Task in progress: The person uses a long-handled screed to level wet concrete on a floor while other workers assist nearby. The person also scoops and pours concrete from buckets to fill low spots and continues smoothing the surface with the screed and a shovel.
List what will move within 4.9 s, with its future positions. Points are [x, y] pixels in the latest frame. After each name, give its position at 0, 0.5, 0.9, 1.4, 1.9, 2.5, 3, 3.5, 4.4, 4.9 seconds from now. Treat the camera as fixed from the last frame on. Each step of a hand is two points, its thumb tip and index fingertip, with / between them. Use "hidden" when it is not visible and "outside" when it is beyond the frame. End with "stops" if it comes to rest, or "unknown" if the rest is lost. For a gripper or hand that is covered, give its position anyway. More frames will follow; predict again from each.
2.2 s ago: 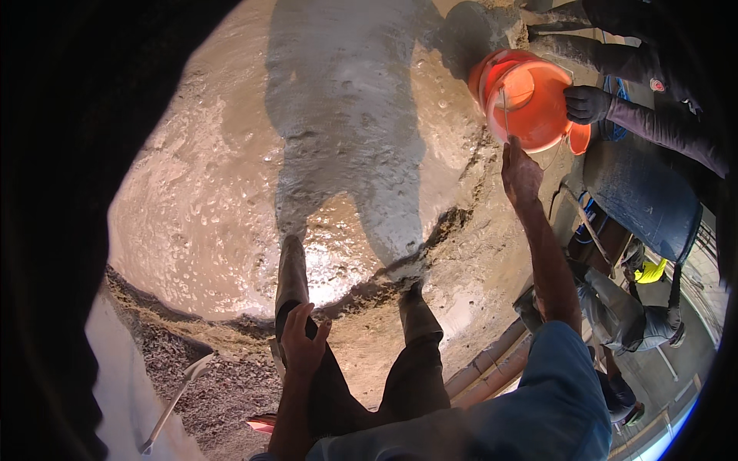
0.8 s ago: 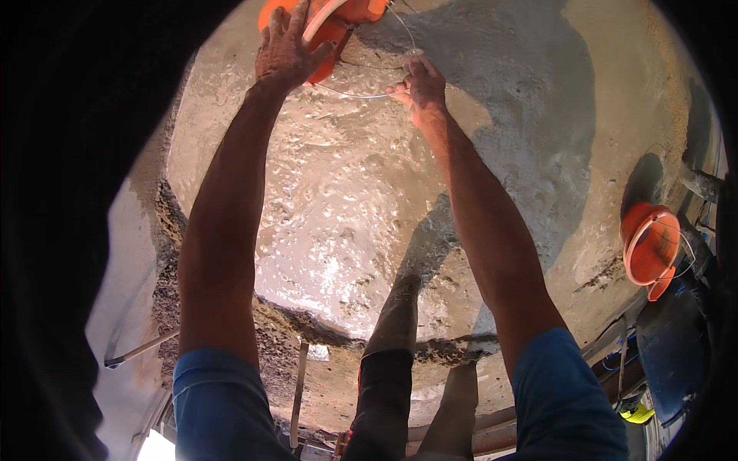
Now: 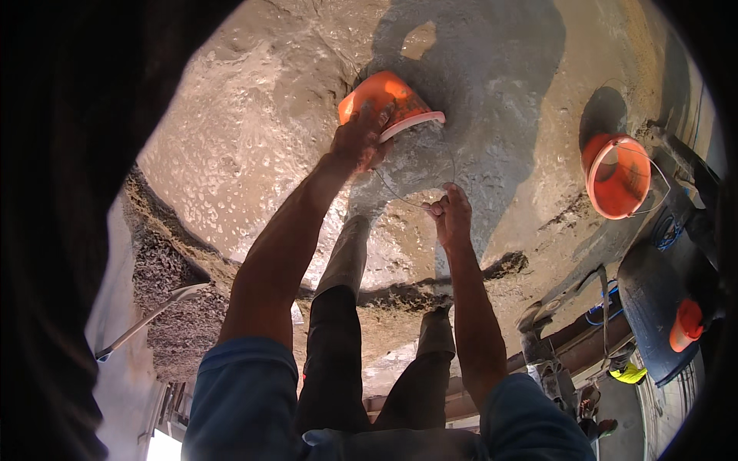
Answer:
orange bucket with wire handle: [390, 115] [451, 221] [498, 303] [514, 304] [520, 300] stops
orange bucket with wire handle: [616, 175] [616, 175] [616, 175] [616, 175] [616, 175] [630, 198] [364, 91] [182, 91] [333, 109] [454, 182]
left hand: [390, 140]/[393, 105] [387, 213]/[372, 177] [281, 268]/[262, 244] [369, 311]/[362, 287] [402, 317]/[401, 298] [442, 298]/[430, 270] [318, 130]/[331, 126] [173, 91]/[152, 89] [342, 124]/[320, 86] [406, 182]/[388, 149]
right hand: [452, 186]/[445, 185] [477, 281]/[468, 283] [520, 340]/[514, 339] [521, 325]/[516, 323] [569, 288]/[575, 282] [647, 217]/[647, 195] [289, 138]/[302, 138] [220, 59]/[221, 74] [420, 130]/[420, 145] [497, 230]/[494, 252]

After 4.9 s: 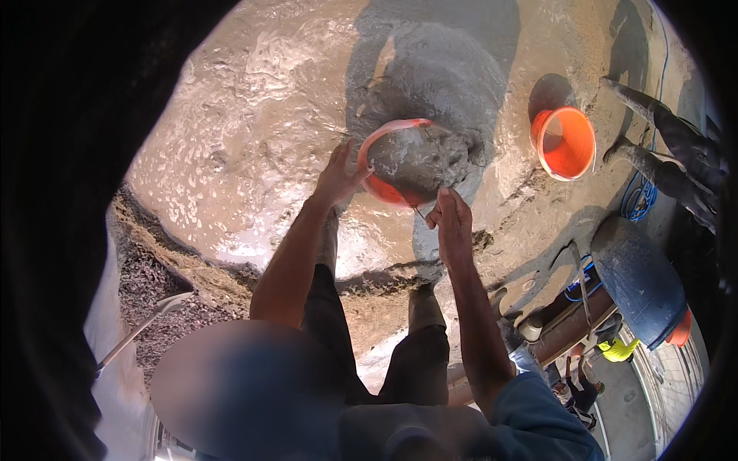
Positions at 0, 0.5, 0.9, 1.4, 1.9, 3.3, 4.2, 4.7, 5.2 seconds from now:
orange bucket with wire handle: [409, 163] [502, 272] [498, 288] [489, 279] [499, 282] hidden hidden hidden hidden
dark grey bucket with wire handle: hidden [545, 335] [545, 335] [545, 335] [545, 335] [473, 271] [216, 80] [294, 113] [377, 166]
left hand: [366, 165]/[349, 139] [267, 245]/[253, 228] [264, 334]/[248, 322] [301, 398]/[286, 389] [291, 366]/[276, 357] [406, 277]/[388, 252] [216, 84]/[193, 61] [296, 109]/[270, 83] [342, 159]/[332, 136]
right hand: [445, 191]/[445, 211] [527, 302]/[518, 314] [511, 300]/[504, 304] [493, 287]/[491, 288] [492, 292]/[494, 292] [509, 281]/[498, 271] [280, 80]/[275, 87] [362, 120]/[360, 129] [402, 182]/[398, 196]

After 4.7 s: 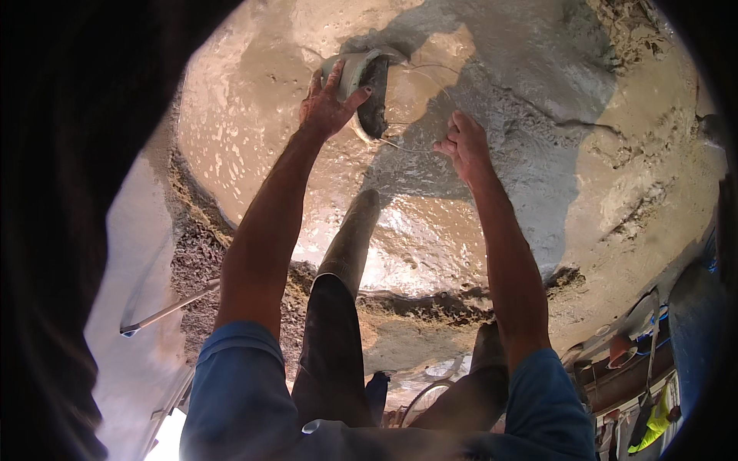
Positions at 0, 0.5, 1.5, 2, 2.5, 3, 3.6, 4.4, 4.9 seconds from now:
dark grey bucket with wire handle: [360, 92] [469, 180] [513, 319] [550, 355] [564, 389] [579, 399] [578, 356] outside outside
left hand: [371, 92]/[338, 61] [428, 160]/[418, 130] [361, 319]/[354, 292] [376, 311]/[366, 285] [388, 311]/[377, 284] [408, 312]/[397, 287] [381, 343]/[364, 321] [316, 305]/[302, 278] [319, 322]/[316, 306]
right hand: [455, 113]/[452, 124] [504, 206]/[496, 224] [487, 321]/[483, 322] [516, 349]/[514, 344] [541, 386]/[530, 390] [563, 393]/[554, 394] [558, 352]/[557, 349] [547, 383]/[548, 375] [581, 417]/[583, 407]

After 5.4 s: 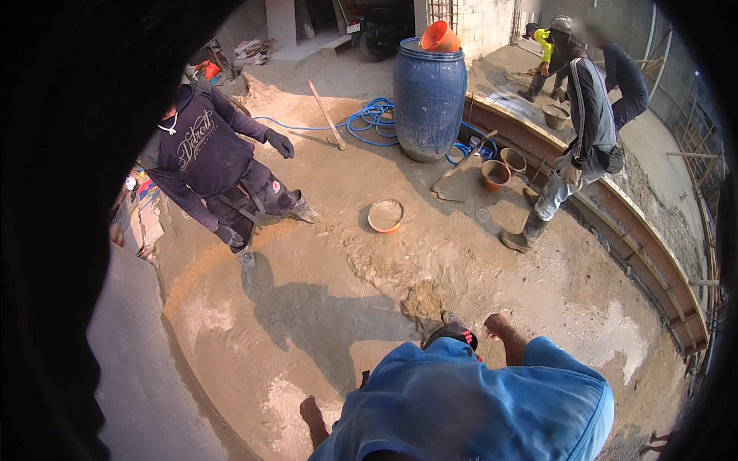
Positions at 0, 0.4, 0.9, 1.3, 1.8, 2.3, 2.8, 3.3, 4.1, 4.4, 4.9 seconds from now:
orange bucket with wire handle: [496, 175] [496, 175] [496, 175] [496, 175] [496, 175] [496, 175] [496, 175] [467, 302] [327, 383] [277, 426] [253, 440]
left hand: [311, 396]/[314, 399] [312, 360]/[308, 360] [320, 390]/[318, 394] [315, 381]/[313, 382] [323, 380]/[320, 381] [342, 400]/[339, 402] [372, 416]/[367, 416] [408, 395]/[402, 394] [322, 404]/[324, 406] [285, 441]/[285, 443] [259, 439]/[248, 440]
right hand: [488, 335]/[489, 331] [475, 340]/[477, 339] [475, 324]/[477, 318] [475, 331]/[477, 328] [479, 311]/[478, 311] [467, 302]/[467, 304] [474, 290]/[478, 284] [476, 278]/[477, 280] [304, 387]/[307, 389] [267, 412]/[269, 415] [270, 423]/[271, 425]

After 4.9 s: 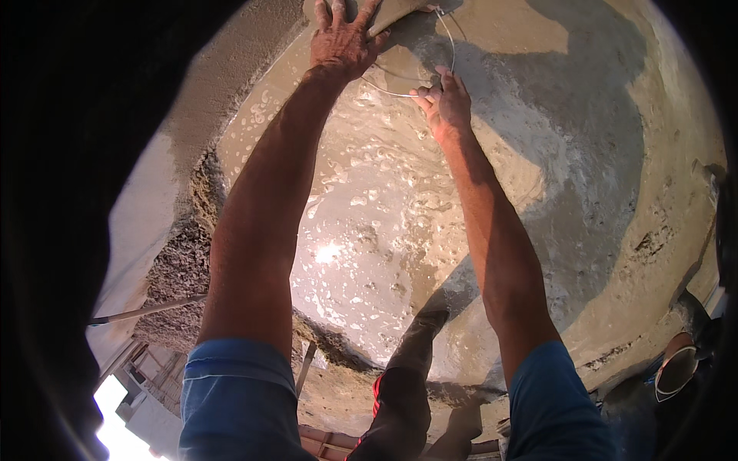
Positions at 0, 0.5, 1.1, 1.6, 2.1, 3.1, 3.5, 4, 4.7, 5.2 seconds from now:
orange bucket with wire handle: [375, 17] [428, 55] [515, 170] [491, 241] [549, 361] [518, 442] [519, 419] [533, 425] hidden hidden
orange bucket with wire handle: [677, 365] [677, 365] [677, 365] [677, 365] [677, 365] [677, 365] [677, 365] [677, 365] [569, 384] [535, 437]
left hand: [382, 36]/outside [418, 83]/[410, 38] [427, 96]/[418, 66] [467, 203]/[467, 181] [375, 320]/[369, 301] [430, 403]/[427, 385] [433, 413]/[433, 399] [465, 426]/[470, 414] [466, 424]/[469, 414] [486, 412]/[475, 392]
right hand: [440, 72]/[431, 69] [480, 128]/[468, 126] [495, 184]/[486, 182] [536, 277]/[528, 276] [550, 367]/[542, 370] [506, 454]/[505, 451] [510, 431]/[510, 432] [548, 413]/[547, 409] [560, 403]/[559, 402] [556, 439]/[555, 432]

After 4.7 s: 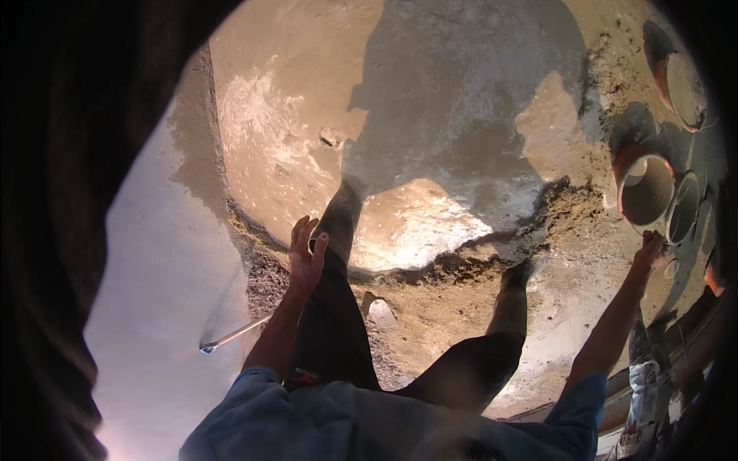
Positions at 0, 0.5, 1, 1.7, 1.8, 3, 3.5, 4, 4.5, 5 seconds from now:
orange bucket with wire handle: [643, 187] [414, 233] [261, 161] [255, 202] [256, 201] [260, 138] [379, 180] [564, 325] [639, 370] hidden
left hand: [323, 239]/[315, 224] [394, 238]/[395, 229] [286, 184]/[287, 179] [264, 207]/[256, 209] [262, 205]/[255, 207] [293, 215]/[291, 210] [277, 229]/[270, 216] [286, 229]/[275, 206] [302, 365]/[294, 349] [304, 320]/[298, 303]
right hand: [655, 224]/[654, 225] [487, 212]/[487, 204] [255, 135]/[258, 139] [280, 179]/[280, 183] [280, 176]/[282, 180] [290, 148]/[296, 156] [443, 193]/[436, 199] [593, 352]/[584, 343] [652, 384]/[652, 381] unknown

